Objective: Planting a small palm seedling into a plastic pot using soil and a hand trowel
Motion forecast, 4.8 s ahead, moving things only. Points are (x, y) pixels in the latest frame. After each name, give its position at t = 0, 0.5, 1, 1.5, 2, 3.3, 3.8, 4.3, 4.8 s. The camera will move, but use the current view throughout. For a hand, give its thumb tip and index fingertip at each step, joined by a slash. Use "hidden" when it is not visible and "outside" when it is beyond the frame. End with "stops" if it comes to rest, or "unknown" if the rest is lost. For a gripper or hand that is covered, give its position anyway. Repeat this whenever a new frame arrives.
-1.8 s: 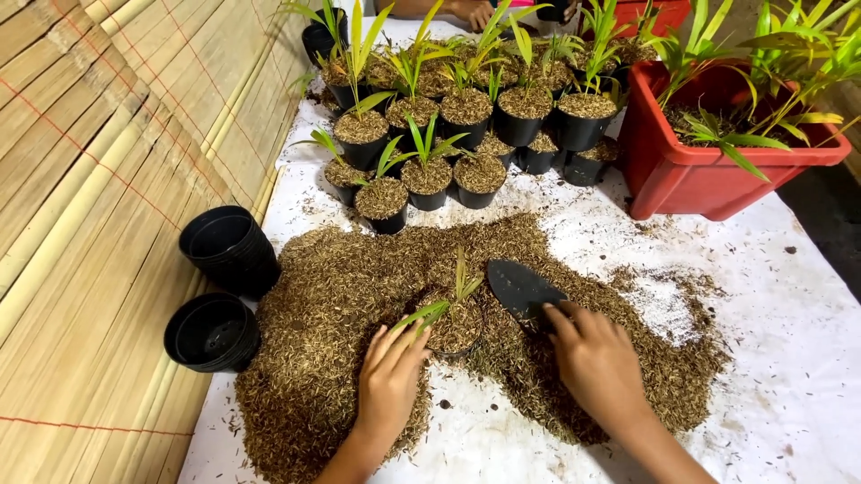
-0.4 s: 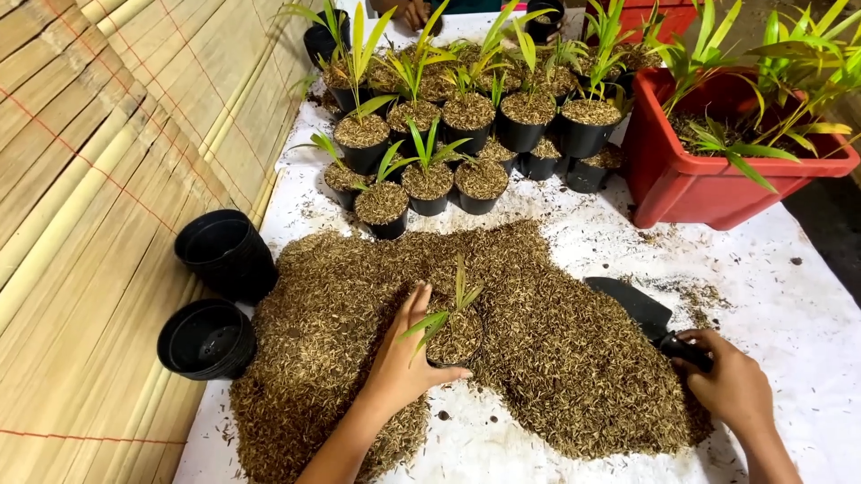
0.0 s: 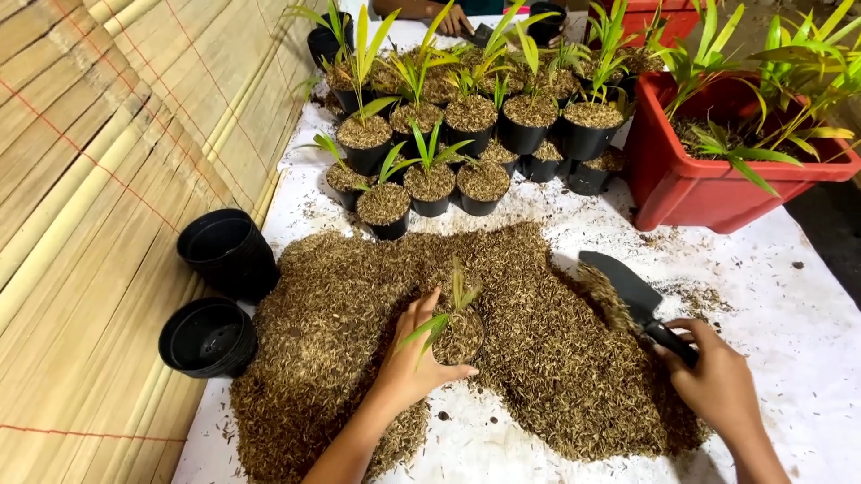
black hand trowel: (639, 305) (502, 313) (557, 316) stops
left hand: (478, 374)/(439, 285) (497, 362)/(422, 303) (475, 384)/(444, 303) (472, 384)/(454, 309) (472, 378)/(445, 305) (461, 377)/(442, 315) (465, 374)/(445, 302) (456, 377)/(439, 301) (464, 373)/(434, 306)
right hand: (666, 354)/(669, 324) (549, 349)/(541, 329) (590, 358)/(596, 337) (514, 382)/(487, 319) (475, 369)/(460, 311) (493, 364)/(464, 324) (479, 362)/(458, 313) (496, 355)/(463, 306) (476, 366)/(466, 323)

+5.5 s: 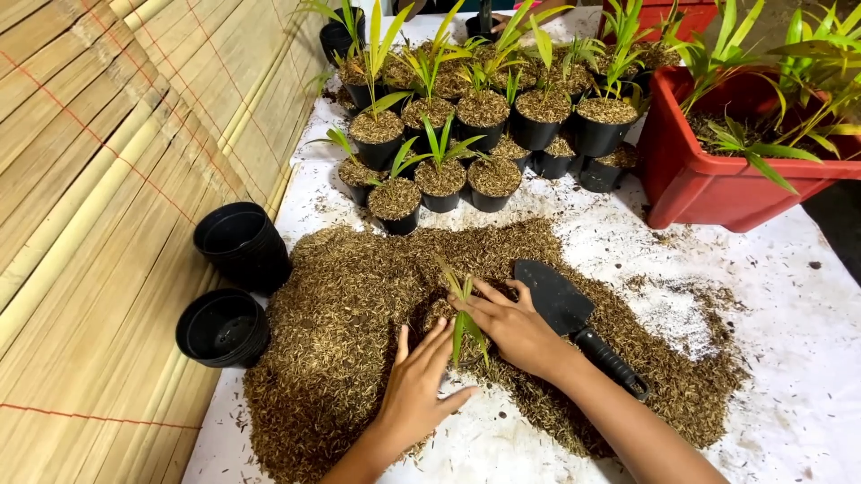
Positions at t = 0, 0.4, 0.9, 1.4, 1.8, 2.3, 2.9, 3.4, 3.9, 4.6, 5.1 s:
black hand trowel: (569, 319) (569, 319) (569, 319) (569, 319) (569, 319) (569, 319) (565, 315) (616, 306) (658, 315) (545, 323) (582, 317)
left hand: (477, 388)/(456, 326) (481, 371)/(451, 296) (471, 368)/(451, 300) (470, 365)/(456, 326) (468, 367)/(462, 341) (474, 378)/(468, 346) (459, 365)/(459, 356) (479, 366)/(428, 284) (485, 359)/(423, 298) (495, 364)/(422, 301) (470, 366)/(431, 291)
right hand: (503, 330)/(453, 298) (507, 336)/(463, 296) (489, 357)/(473, 307) (472, 379)/(471, 317) (482, 371)/(470, 322) (472, 385)/(474, 335) (575, 324)/(604, 296) (644, 325)/(656, 310) (682, 339)/(692, 325) (580, 343)/(588, 331) (609, 351)/(626, 351)

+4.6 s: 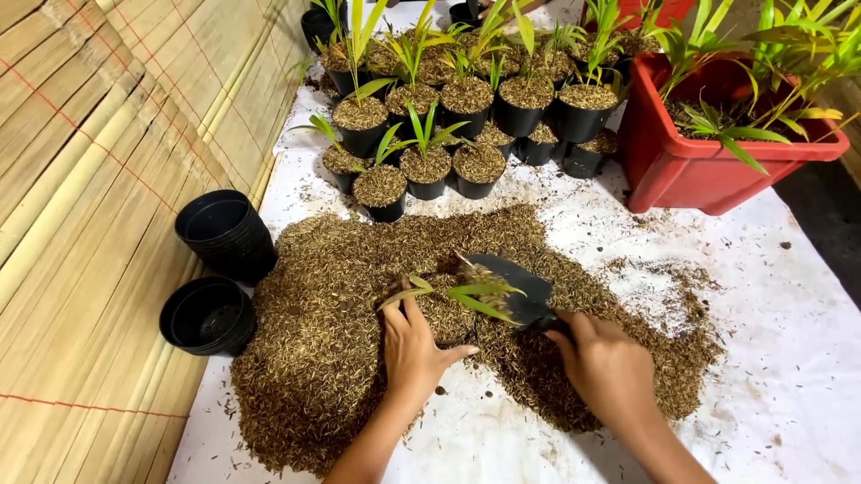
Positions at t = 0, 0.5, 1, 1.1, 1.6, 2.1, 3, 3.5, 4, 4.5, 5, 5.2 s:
black hand trowel: (530, 305) (566, 299) (567, 307) stops
left hand: (482, 347)/(410, 287) (458, 350)/(418, 277) (456, 364)/(442, 266) (447, 366)/(444, 273) (450, 360)/(440, 276) (466, 372)/(440, 309) (452, 347)/(454, 313) (465, 358)/(459, 333) (446, 349)/(459, 332) (450, 343)/(459, 334) (451, 342)/(450, 328) (462, 352)/(436, 297)
right hand: (564, 323)/(572, 312) (592, 331)/(608, 330) (488, 358)/(478, 297) (481, 353)/(470, 294) (450, 363)/(461, 308) (509, 348)/(467, 294) (499, 339)/(465, 283) (486, 346)/(464, 299) (473, 367)/(471, 318) (501, 333)/(474, 317) (487, 337)/(457, 288) (481, 335)/(458, 288)

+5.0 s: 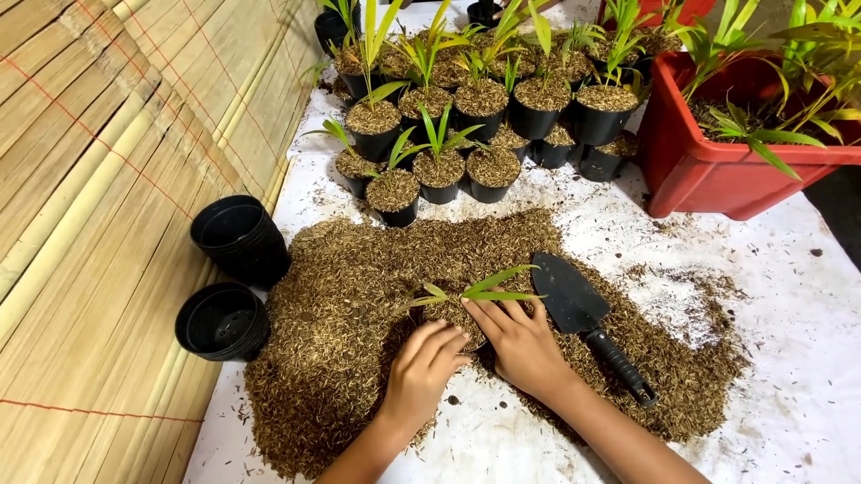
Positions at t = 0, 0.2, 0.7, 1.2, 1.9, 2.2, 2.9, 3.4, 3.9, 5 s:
left hand: (464, 352)/(463, 338) (475, 362)/(448, 305) (468, 356)/(453, 310) (455, 354)/(454, 321) (467, 365)/(446, 291) (467, 366)/(440, 282) (467, 360)/(450, 294) (470, 358)/(447, 310) (486, 389)/(457, 339) (477, 387)/(463, 348)
right hand: (501, 346)/(471, 297) (494, 345)/(471, 296) (470, 372)/(474, 319) (524, 356)/(481, 310) (501, 334)/(461, 286) (495, 342)/(465, 288) (500, 357)/(475, 306) (468, 377)/(479, 307) (481, 397)/(480, 325) (529, 375)/(479, 341)

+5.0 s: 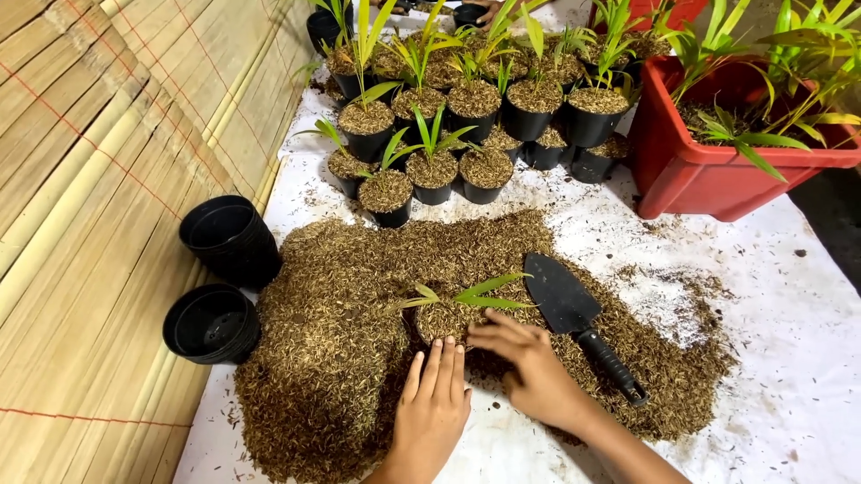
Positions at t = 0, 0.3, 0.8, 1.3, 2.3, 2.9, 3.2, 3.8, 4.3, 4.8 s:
left hand: (472, 388)/(457, 349) (456, 370)/(459, 347) (497, 375)/(467, 322) (455, 346)/(467, 326) (473, 364)/(475, 342) (457, 331)/(441, 295) (478, 341)/(448, 297) (469, 342)/(444, 295) (465, 357)/(461, 331) (458, 350)/(470, 330)
right hand: (523, 376)/(473, 342) (498, 362)/(467, 307) (510, 343)/(471, 301) (463, 292)/(459, 298) (451, 285)/(449, 281) (460, 289)/(451, 278) (479, 267)/(457, 265) (476, 329)/(476, 292) (483, 335)/(476, 302) (484, 332)/(471, 317)

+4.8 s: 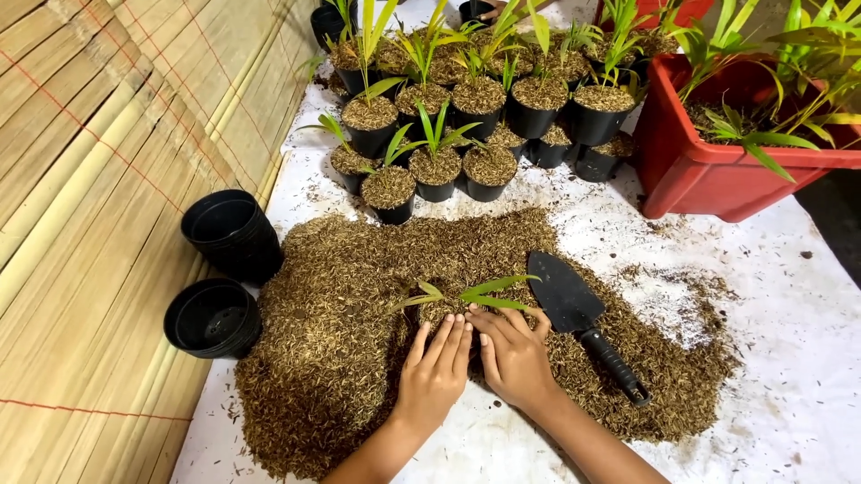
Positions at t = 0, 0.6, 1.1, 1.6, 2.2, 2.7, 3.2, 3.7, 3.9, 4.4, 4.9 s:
left hand: (457, 350)/(469, 330) (462, 356)/(455, 333) (457, 357)/(452, 339) (461, 359)/(458, 346) (470, 361)/(454, 325) (467, 352)/(425, 305) (471, 357)/(436, 309) (452, 357)/(454, 351) stops
right hand: (483, 333)/(470, 317) (477, 332)/(480, 304) (452, 360)/(468, 323) (474, 347)/(468, 299) (473, 340)/(469, 319) (490, 335)/(487, 310) (489, 341)/(482, 315) (489, 345)/(483, 321) (484, 355)/(475, 327) (492, 297)/(449, 277) (510, 307)/(453, 280)

